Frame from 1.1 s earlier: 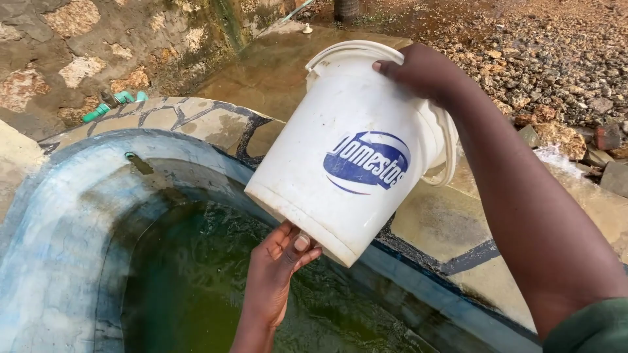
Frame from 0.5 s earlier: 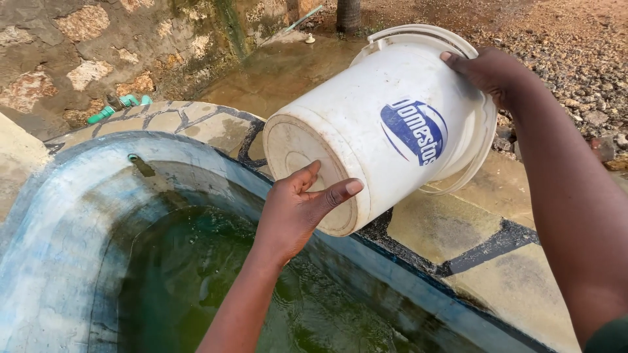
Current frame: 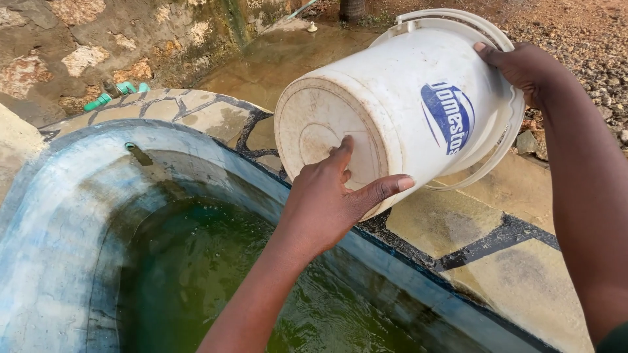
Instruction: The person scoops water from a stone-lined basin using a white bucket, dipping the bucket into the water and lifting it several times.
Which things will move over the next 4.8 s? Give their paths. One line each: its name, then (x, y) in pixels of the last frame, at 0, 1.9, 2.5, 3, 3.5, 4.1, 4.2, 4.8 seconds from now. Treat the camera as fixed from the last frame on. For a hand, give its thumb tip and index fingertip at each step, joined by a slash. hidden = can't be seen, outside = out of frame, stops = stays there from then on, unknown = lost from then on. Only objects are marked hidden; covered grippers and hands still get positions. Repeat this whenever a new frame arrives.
white Domestos bucket: (397, 116) outside outside (222, 351) (251, 240) (353, 152) (362, 153) (376, 136)
right hand: (474, 46)/(485, 63) outside outside outside (216, 226)/(233, 225) (388, 79)/(410, 88) (397, 76)/(420, 88) (403, 57)/(431, 65)

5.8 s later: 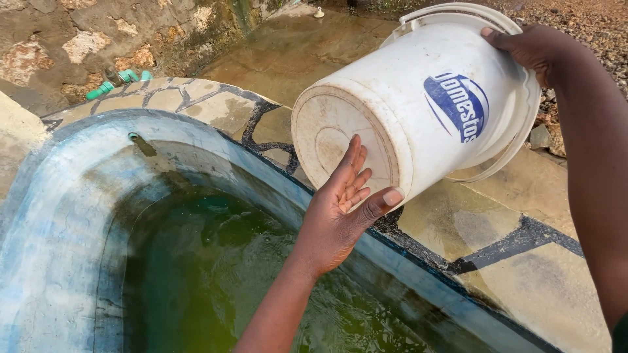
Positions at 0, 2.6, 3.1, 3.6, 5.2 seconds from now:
white Domestos bucket: (414, 108) outside (219, 297) (311, 199) (404, 123)
left hand: (386, 198)/(354, 137) outside unknown
right hand: (482, 31)/(500, 45) outside (218, 316)/(217, 310) (313, 139)/(329, 128) (458, 44)/(485, 48)

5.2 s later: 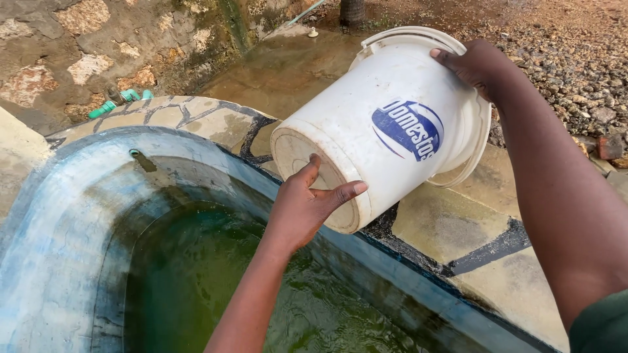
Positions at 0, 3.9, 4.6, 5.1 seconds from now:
white Domestos bucket: (383, 129) (274, 216) (356, 149) (354, 145)
left hand: (357, 184)/(312, 154) (218, 298)/(234, 288) (298, 236)/(287, 207) (298, 232)/(282, 198)
right hand: (431, 54)/(458, 58) (257, 179)/(274, 177) (392, 78)/(414, 93) (384, 69)/(421, 82)

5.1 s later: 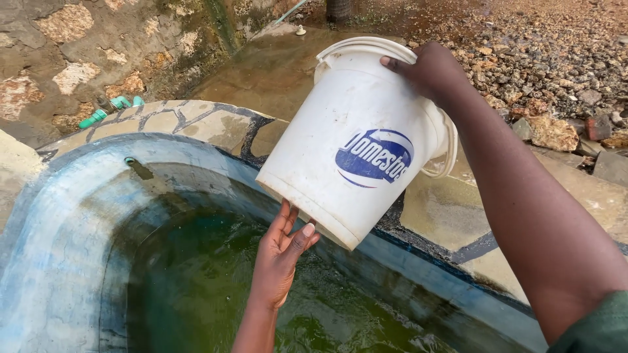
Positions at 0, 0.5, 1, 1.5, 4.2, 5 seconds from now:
white Domestos bucket: (355, 140) (362, 145) (375, 127) (382, 116) outside (225, 291)
left hand: (305, 233)/(285, 199) (317, 228)/(293, 189) (337, 203)/(317, 161) (340, 169)/(322, 131) outside unknown
right hand: (380, 62)/(419, 73) (385, 61)/(422, 70) (415, 47)/(447, 56) (427, 40)/(450, 53) outside (216, 303)/(237, 298)

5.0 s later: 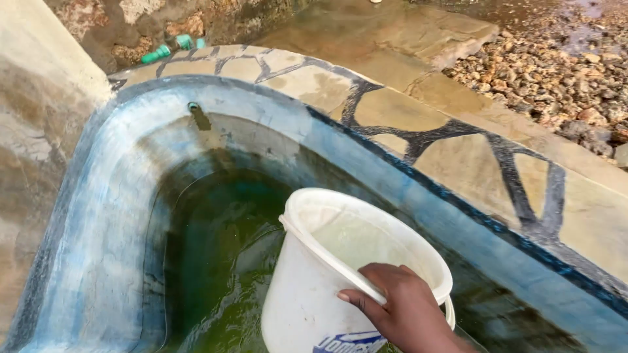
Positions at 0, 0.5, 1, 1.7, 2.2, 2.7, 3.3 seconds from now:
white Domestos bucket: (348, 279) (475, 128) (515, 110) (509, 107) (524, 101) (532, 88) (541, 83)
right hand: (343, 294)/(357, 290) (517, 27)/(575, 57) (572, 27)/(606, 51) (560, 20)/(570, 37) (583, 12)/(588, 32) outside/(620, 12) outside/(613, 29)

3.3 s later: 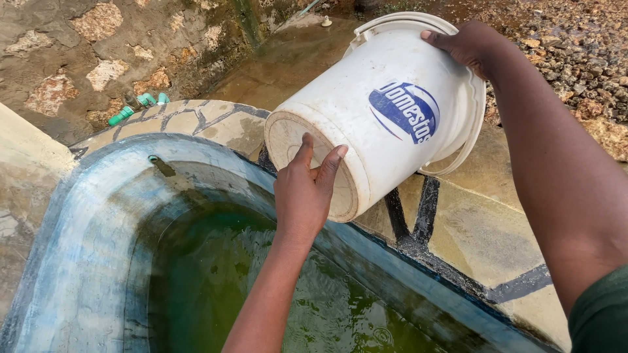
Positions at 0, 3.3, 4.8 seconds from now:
white Domestos bucket: (376, 116) (256, 293) (352, 145)
left hand: (343, 154)/(306, 133) outside (312, 215)/(282, 182)
right hand: (419, 34)/(448, 54) (250, 282)/(261, 272) (395, 70)/(406, 80)

